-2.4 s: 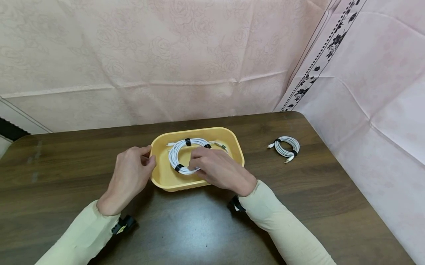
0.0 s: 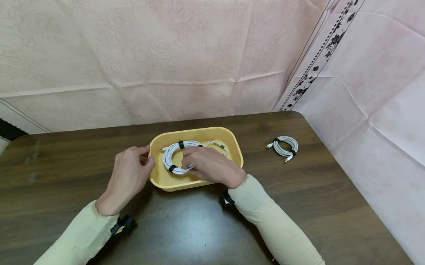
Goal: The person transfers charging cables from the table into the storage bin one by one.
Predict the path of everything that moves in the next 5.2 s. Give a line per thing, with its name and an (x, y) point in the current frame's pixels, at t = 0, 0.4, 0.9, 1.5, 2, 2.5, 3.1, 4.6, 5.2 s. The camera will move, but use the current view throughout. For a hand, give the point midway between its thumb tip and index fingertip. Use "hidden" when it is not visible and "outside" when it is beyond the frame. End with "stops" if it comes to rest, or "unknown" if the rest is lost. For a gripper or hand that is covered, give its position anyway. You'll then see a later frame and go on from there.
right hand: (190, 172) (189, 173) (188, 174) (185, 175) (185, 175) (187, 176) (182, 178) (188, 161) (193, 159)

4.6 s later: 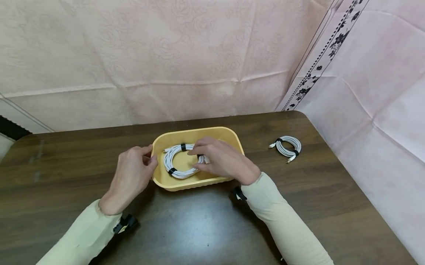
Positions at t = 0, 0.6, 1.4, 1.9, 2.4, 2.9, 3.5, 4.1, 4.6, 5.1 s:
right hand: (190, 161) (196, 159) (204, 157) (210, 157) (215, 154) (219, 152) (221, 150) (224, 147) (226, 146) (229, 144)

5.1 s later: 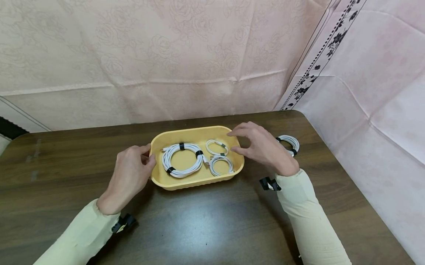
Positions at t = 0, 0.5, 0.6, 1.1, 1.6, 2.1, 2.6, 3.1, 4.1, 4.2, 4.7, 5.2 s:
right hand: (228, 144) (229, 143) (230, 143) (232, 142) (235, 140) (236, 139) (239, 138) (242, 137) (247, 137) (247, 136) (250, 136) (252, 136)

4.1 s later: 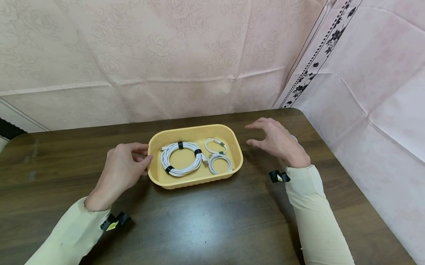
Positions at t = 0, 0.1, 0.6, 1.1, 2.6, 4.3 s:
right hand: (246, 135) (246, 135) (248, 134) (251, 134) (258, 135) (264, 136)

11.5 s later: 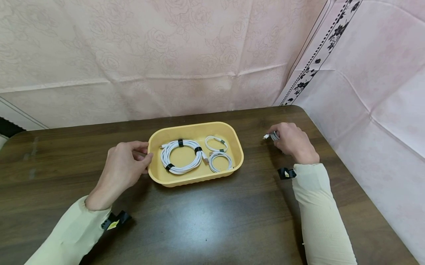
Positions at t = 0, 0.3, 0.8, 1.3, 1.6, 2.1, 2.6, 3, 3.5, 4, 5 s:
smaller coiled white cable with two black straps: (283, 136) (282, 135) (282, 135) (281, 134) (280, 133) (279, 132) (277, 131) (276, 130) (275, 130) (274, 129) (272, 128)
right hand: (270, 138) (270, 138) (269, 138) (268, 137) (267, 137) (267, 136) (265, 135) (264, 135) (264, 135) (262, 135) (260, 133)

